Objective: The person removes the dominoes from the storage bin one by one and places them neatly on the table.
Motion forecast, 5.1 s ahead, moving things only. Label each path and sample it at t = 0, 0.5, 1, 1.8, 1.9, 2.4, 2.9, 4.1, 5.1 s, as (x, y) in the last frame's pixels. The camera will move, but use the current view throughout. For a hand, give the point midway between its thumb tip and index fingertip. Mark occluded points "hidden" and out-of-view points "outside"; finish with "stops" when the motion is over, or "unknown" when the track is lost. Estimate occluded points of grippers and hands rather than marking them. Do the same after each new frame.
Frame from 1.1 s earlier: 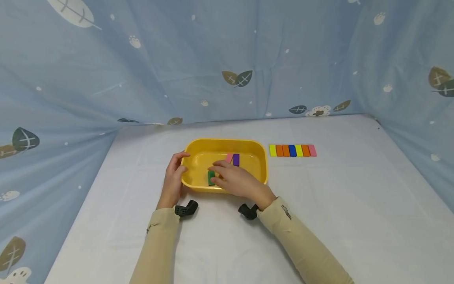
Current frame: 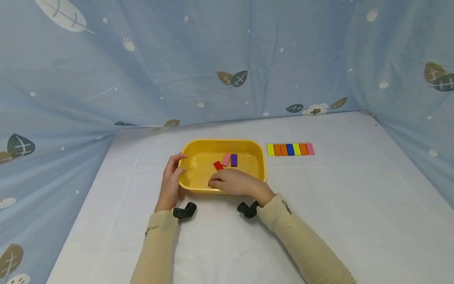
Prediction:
green domino: hidden (218, 174) (230, 165) (273, 141) (279, 139) (304, 137) (318, 143) (317, 148) (317, 148)
right hand: (208, 187) (212, 173) (225, 162) (271, 136) (277, 134) (306, 132) (322, 139) (322, 148) (324, 136)

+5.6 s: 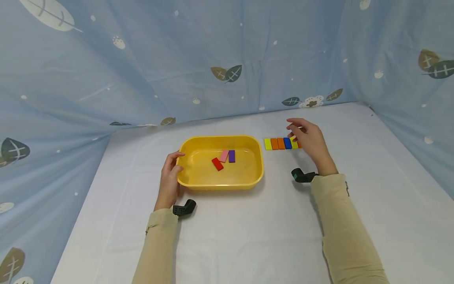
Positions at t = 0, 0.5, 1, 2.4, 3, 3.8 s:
purple domino: (232, 156) (232, 156) (232, 156) (233, 165) (237, 171) (236, 160)
right hand: (290, 123) (244, 141) (227, 163) (229, 175) (234, 177) (230, 162)

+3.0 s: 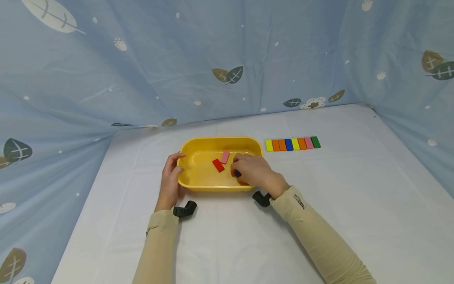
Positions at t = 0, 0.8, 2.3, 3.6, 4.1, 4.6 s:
purple domino: (238, 173) (237, 161) (307, 129) (325, 141) stops
right hand: (234, 179) (231, 163) (306, 123) (329, 137) (327, 137) (325, 138)

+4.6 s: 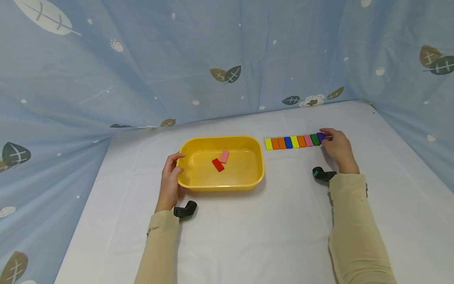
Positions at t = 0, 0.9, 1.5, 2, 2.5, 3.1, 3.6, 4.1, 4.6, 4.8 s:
yellow plastic storage bin: (221, 163) (221, 163) (221, 163) (212, 166) (203, 170) stops
red domino: (218, 165) (218, 165) (218, 165) (218, 165) (218, 165) (218, 165) (202, 171) (210, 181) (212, 181) (211, 177)
left hand: (179, 163) (179, 162) (179, 163) (171, 162) (160, 162) stops
right hand: (324, 135) (319, 121) (268, 122) (225, 155) (214, 161) (201, 176) (201, 183) (205, 188) (209, 186) (205, 181)

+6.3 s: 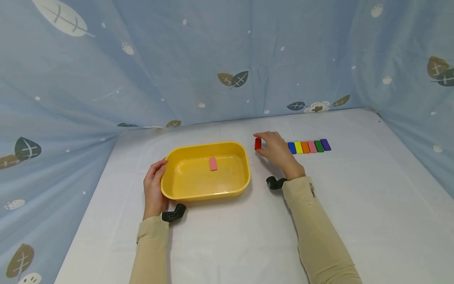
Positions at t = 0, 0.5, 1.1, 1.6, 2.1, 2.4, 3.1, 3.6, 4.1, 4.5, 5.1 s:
right hand: (254, 143) (259, 146) (262, 147) (264, 147) (265, 147) (263, 139) (232, 143) (211, 166) (211, 170) (211, 174) (212, 177)

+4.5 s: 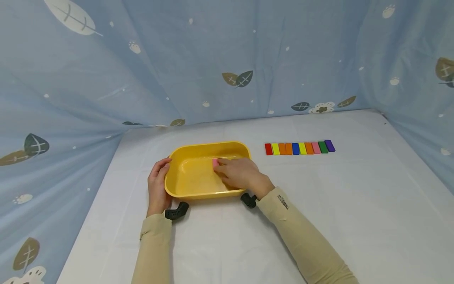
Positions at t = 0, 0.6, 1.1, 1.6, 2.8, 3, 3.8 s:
pink domino: (216, 164) (215, 167) (217, 169) (222, 174) (224, 160) (226, 157) (235, 146)
right hand: (215, 173) (215, 176) (218, 179) (220, 177) (220, 162) (223, 159) (232, 148)

